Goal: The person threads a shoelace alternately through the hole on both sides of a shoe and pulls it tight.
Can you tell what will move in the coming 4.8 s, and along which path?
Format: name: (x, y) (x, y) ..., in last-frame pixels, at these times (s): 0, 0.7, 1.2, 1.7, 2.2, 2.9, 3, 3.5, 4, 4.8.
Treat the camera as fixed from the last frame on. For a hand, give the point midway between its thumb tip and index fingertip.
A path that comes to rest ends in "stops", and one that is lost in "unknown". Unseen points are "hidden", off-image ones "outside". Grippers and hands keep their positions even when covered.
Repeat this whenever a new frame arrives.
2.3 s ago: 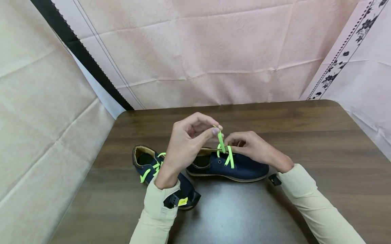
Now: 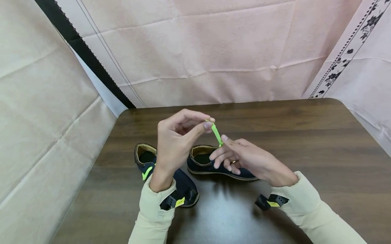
neon green shoelace: (219, 140) (228, 140) (229, 141) (231, 144) (231, 145) (230, 145) (231, 145) (230, 145) (228, 147) (226, 149)
left hand: (208, 122) (226, 145) (225, 144) (225, 148) (228, 150) (225, 143) (222, 145) (217, 161) stops
right hand: (215, 148) (226, 127) (224, 132) (226, 143) (227, 146) (228, 141) (229, 140) (228, 143) (226, 149) (227, 155)

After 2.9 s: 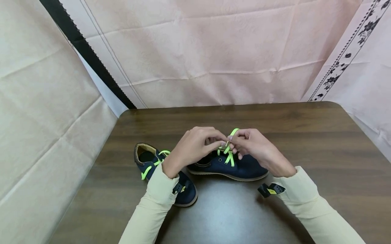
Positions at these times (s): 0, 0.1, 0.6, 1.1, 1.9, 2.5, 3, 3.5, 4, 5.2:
neon green shoelace: (229, 146) (230, 146) (229, 146) (227, 148) (225, 150) (226, 150) (226, 150) (227, 152) (225, 152) (225, 159)
left hand: (224, 144) (221, 146) (216, 161) (216, 163) (215, 162) (216, 167) (218, 162) (217, 160) (215, 154) (221, 164)
right hand: (227, 141) (228, 141) (227, 143) (225, 149) (226, 155) (224, 158) (226, 157) (222, 148) (222, 145) (225, 146)

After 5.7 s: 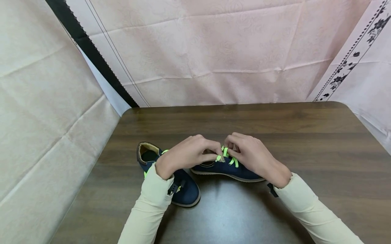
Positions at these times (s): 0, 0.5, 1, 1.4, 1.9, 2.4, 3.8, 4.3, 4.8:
navy blue shoe: (231, 167) (231, 167) (230, 167) (230, 166) (231, 165) (230, 164) (231, 156) (232, 142) (229, 137)
neon green shoelace: (225, 157) (222, 158) (220, 159) (221, 159) (220, 127) stops
left hand: (219, 161) (215, 158) (211, 157) (210, 158) (197, 173) (187, 148) (207, 155) (201, 138) (183, 143)
right hand: (226, 150) (226, 156) (228, 153) (229, 152) (230, 161) (230, 163) (242, 154) (242, 140) (239, 134)

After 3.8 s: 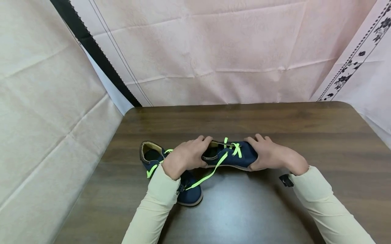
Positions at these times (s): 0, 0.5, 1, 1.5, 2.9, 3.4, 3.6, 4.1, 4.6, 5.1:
navy blue shoe: (233, 156) (234, 142) (231, 137) (228, 132) stops
navy blue shoe: (171, 174) (171, 174) (171, 174) (171, 174) (171, 174) (171, 177) (171, 179) (173, 181) (187, 173) (211, 166)
left hand: (209, 154) (203, 138) (185, 142) (178, 141) (163, 150) (165, 158) (165, 160) (164, 160) (177, 152) (199, 144)
right hand: (244, 154) (244, 140) (241, 134) (244, 127) (260, 134) stops

